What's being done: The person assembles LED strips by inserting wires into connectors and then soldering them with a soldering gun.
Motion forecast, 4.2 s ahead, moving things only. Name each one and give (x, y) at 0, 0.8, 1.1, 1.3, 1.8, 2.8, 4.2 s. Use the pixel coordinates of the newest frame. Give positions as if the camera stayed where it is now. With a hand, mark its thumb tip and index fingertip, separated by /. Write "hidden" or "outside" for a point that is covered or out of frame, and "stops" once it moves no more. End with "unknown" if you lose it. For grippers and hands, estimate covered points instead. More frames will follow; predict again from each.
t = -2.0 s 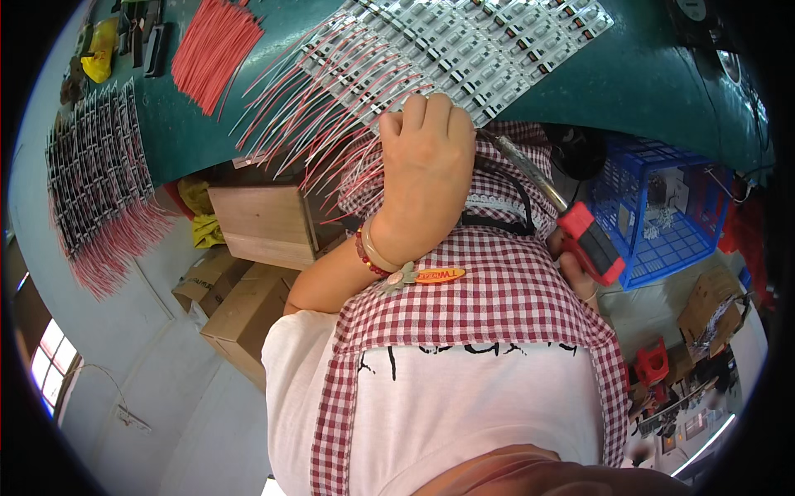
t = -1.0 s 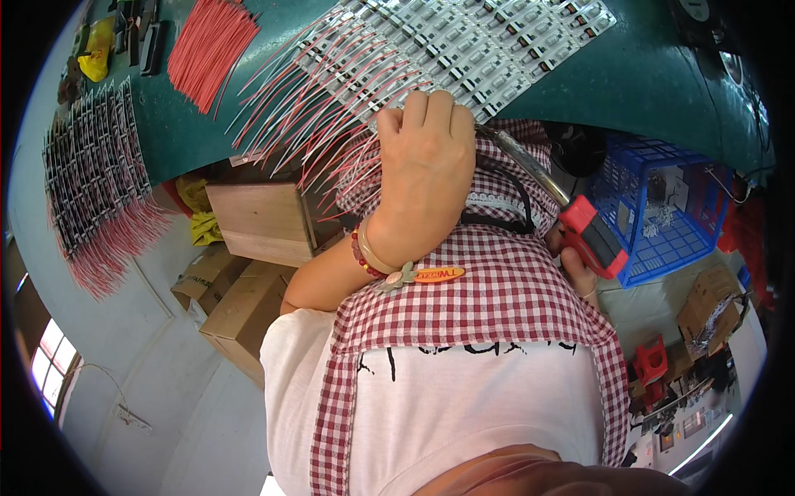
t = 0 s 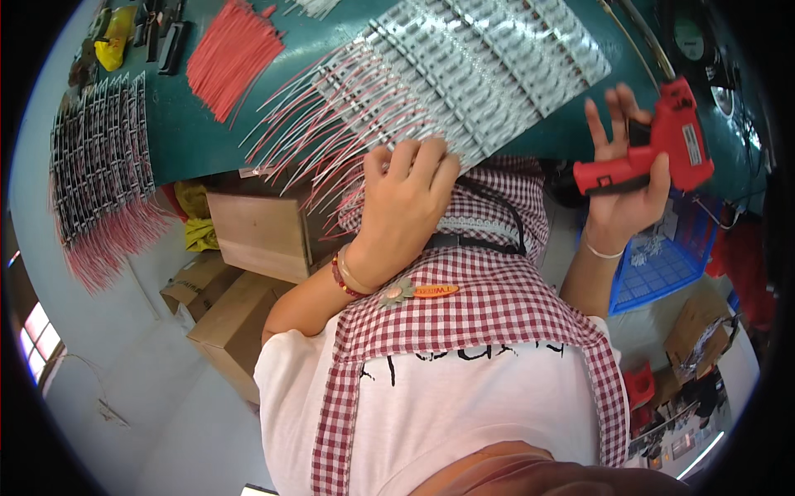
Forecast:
red soldering gun: (671, 130) (641, 106) (642, 101) (642, 101) (642, 103) stops
LED strip panel: (457, 72) (441, 66) stops
left hand: (441, 182)/(451, 161) outside outside outside outside outside outside
right hand: (669, 159)/(639, 105) (637, 126)/(610, 98) stops

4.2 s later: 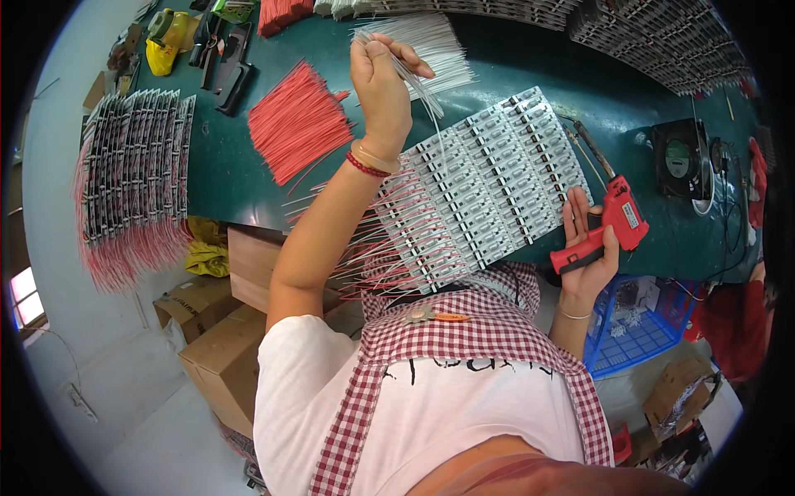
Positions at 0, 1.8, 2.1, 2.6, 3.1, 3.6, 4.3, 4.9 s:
red soldering gun: (619, 211) hidden (619, 212) (621, 213) (610, 216) (549, 203) (557, 210) (563, 215)
small bunch of white wires: (407, 73) (434, 93) (423, 87) (432, 90) (382, 149) (374, 162) (371, 161) (363, 129)
left hand: (375, 38)/(392, 41) (435, 71)/(446, 68) (420, 69)/(429, 57) (433, 72)/(443, 62) (432, 152)/(438, 142) (429, 155)/(441, 137) (431, 155)/(440, 138) (421, 143)/(431, 125)

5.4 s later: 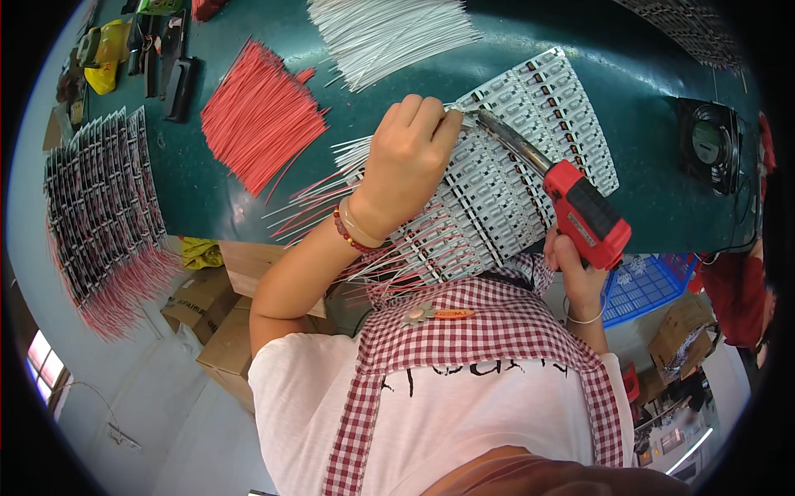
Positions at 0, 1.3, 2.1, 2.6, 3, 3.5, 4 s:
red soldering gun: (574, 198) (592, 204) (582, 214) (591, 220) (591, 225) (577, 229) (592, 235)
small bunch of white wires: (369, 149) hidden (376, 164) (377, 159) (381, 164) (385, 171) (387, 169)
right hand: (549, 240)/(549, 232) (565, 242)/(571, 203) (555, 251)/(554, 238) (556, 257)/(564, 232) (559, 260)/(563, 236) (550, 260)/(554, 248) (560, 264)/(565, 245)

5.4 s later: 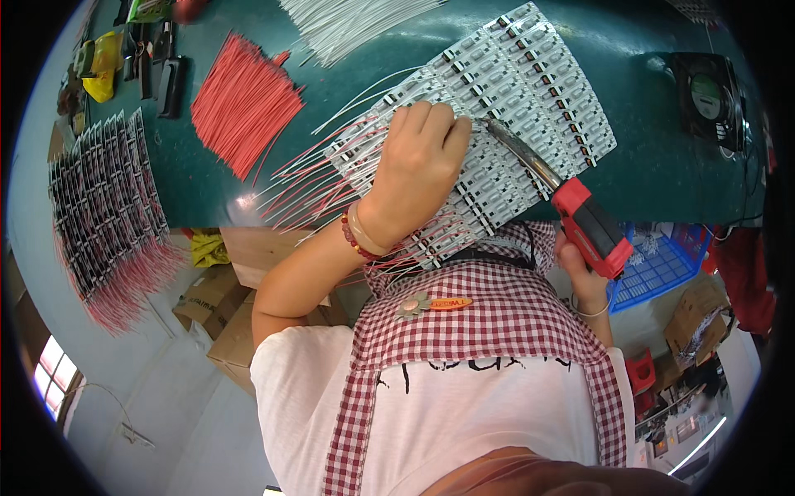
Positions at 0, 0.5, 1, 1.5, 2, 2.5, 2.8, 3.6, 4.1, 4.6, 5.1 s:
red soldering gun: (580, 213) (596, 217) (584, 223) (592, 225) (583, 224) (591, 226) (595, 232) (595, 238) (587, 241) (593, 246) (578, 245)
small bunch of white wires: (379, 146) (380, 142) (390, 154) (394, 154) (395, 157) (398, 156) (399, 160) (404, 163) (412, 172) stops
left hand: (453, 144)/(467, 122) (454, 142)/(467, 124) (464, 153)/(479, 133) (466, 154)/(478, 134) (467, 163)/(473, 140) (468, 159)/(479, 138) (470, 163)/(483, 144) (473, 166)/(486, 148) (479, 174)/(493, 158) (482, 172)/(493, 157) (479, 178)/(490, 162)
right hand: (553, 243)/(555, 229) (563, 250)/(567, 228) (559, 252)/(561, 235) (563, 257)/(565, 235) (558, 253)/(560, 234) (562, 253)/(566, 232) (565, 261)/(567, 240) (568, 266)/(568, 245) (558, 269)/(561, 251) (562, 274)/(564, 254) (553, 271)/(557, 255)

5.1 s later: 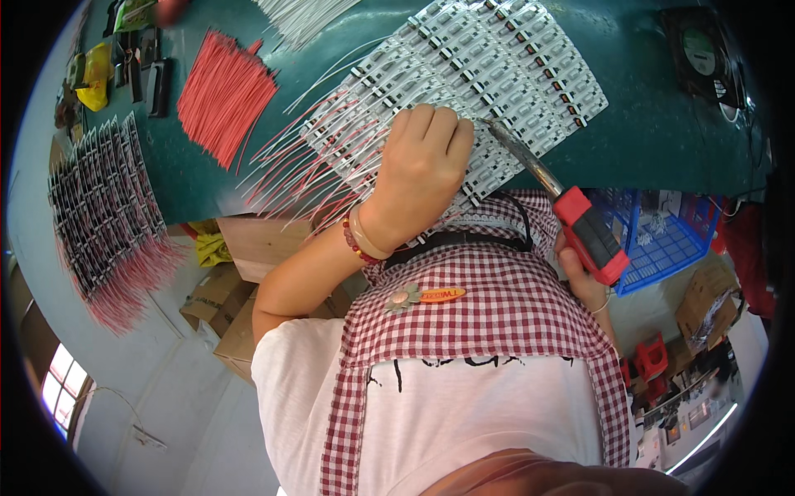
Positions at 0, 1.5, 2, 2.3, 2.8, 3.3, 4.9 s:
red soldering gun: (580, 221) (596, 234) (583, 240) (594, 242) (593, 242) (584, 247) (574, 243)
small bunch of white wires: (380, 149) (382, 153) (393, 159) stops
left hand: (456, 147)/(466, 129) (459, 156)/(470, 136) (466, 159)/(482, 144) (466, 161)/(480, 145) (465, 158)/(478, 143) (469, 167)/(485, 152) (466, 171)/(468, 163)
right hand: (554, 251)/(557, 233) (564, 263)/(563, 246) (554, 266)/(556, 255) (564, 270)/(563, 258) (561, 269)/(563, 253) (558, 272)/(555, 263) (547, 269)/(548, 260)

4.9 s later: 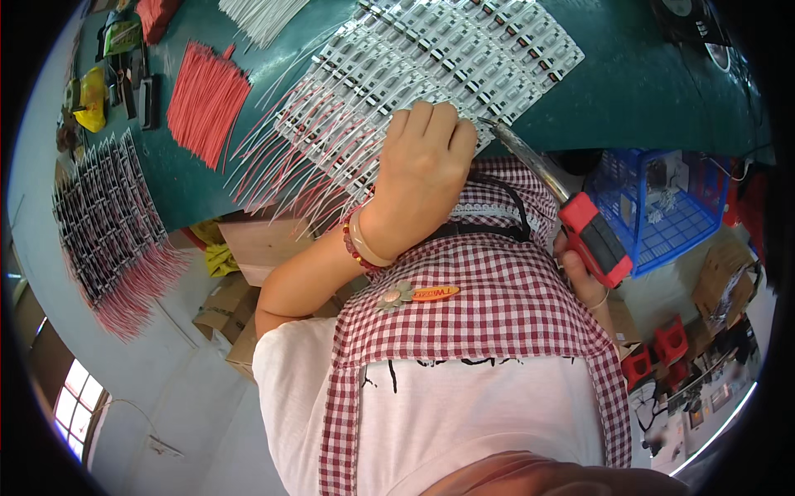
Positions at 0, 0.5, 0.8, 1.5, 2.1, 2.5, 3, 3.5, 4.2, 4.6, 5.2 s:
red soldering gun: (585, 224) (595, 228) (593, 234) (596, 233) (647, 191) (656, 177) (657, 175) (653, 173) (654, 174) (663, 177) (684, 66)
small bunch of red wires: hidden hidden hidden hidden hidden hidden (163, 115) (238, 88) (178, 60) (222, 34) (392, 14)
left hand: (458, 150)/(458, 141) (457, 149)/(458, 140) (457, 135)/(461, 130) (466, 130)/(463, 123) (235, 93)/(225, 89) (227, 80)/(223, 78) (151, 109)/(157, 83) (246, 86)/(236, 87) (182, 57)/(208, 37) (220, 36)/(232, 17) (385, 25)/(406, 37)
right hand: (557, 255)/(558, 245) (560, 257)/(560, 245) (561, 262)/(559, 249) (565, 260)/(562, 245) (631, 232)/(617, 178) (636, 220)/(622, 165) (634, 216)/(622, 158) (631, 214)/(618, 157) (631, 215)/(616, 157) (641, 220)/(626, 159) (635, 121)/(622, 63)

